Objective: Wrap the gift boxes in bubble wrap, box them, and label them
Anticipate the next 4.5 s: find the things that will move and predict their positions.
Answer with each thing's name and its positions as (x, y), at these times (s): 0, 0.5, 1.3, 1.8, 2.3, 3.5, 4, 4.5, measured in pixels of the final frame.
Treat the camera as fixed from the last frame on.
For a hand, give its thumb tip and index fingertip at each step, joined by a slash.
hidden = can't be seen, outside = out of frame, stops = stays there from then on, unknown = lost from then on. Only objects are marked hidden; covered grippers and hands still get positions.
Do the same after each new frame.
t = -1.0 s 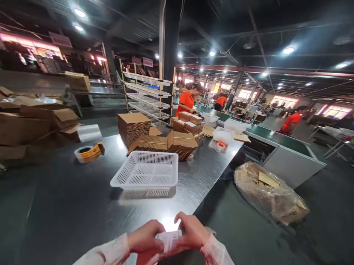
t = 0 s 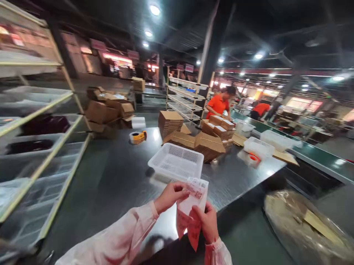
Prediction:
strip of label backing paper: (191, 206) (54, 254) hidden hidden hidden hidden outside hidden
left hand: (189, 191)/(189, 190) outside unknown

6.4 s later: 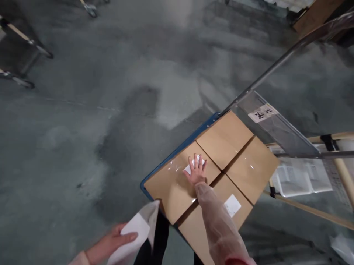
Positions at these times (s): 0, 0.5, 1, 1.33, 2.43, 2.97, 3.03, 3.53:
strip of label backing paper: (136, 236) (202, 230) (199, 232) (232, 202) (233, 189) (221, 171) (219, 167) (213, 175)
white shipping label: hidden hidden hidden hidden (240, 172) (238, 151) (236, 145) (229, 139)
left hand: (138, 234)/(142, 237) (212, 250)/(201, 250) unknown
right hand: (183, 170)/(188, 161) (206, 221)/(193, 184) (224, 189)/(221, 190) (243, 194)/(236, 194) (236, 173)/(234, 172) (238, 143)/(237, 146) (238, 138)/(237, 140) (223, 135)/(227, 126)

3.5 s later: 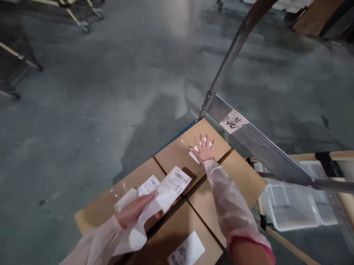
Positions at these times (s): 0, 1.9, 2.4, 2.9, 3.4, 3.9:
strip of label backing paper: (158, 204) (213, 244) outside hidden hidden hidden
white shipping label: (176, 183) (298, 224) (266, 204) hidden hidden hidden
left hand: (159, 190)/(161, 210) (218, 213)/(213, 230) unknown
right hand: (194, 145)/(199, 135) (236, 187)/(236, 188) (217, 187)/(226, 173) unknown

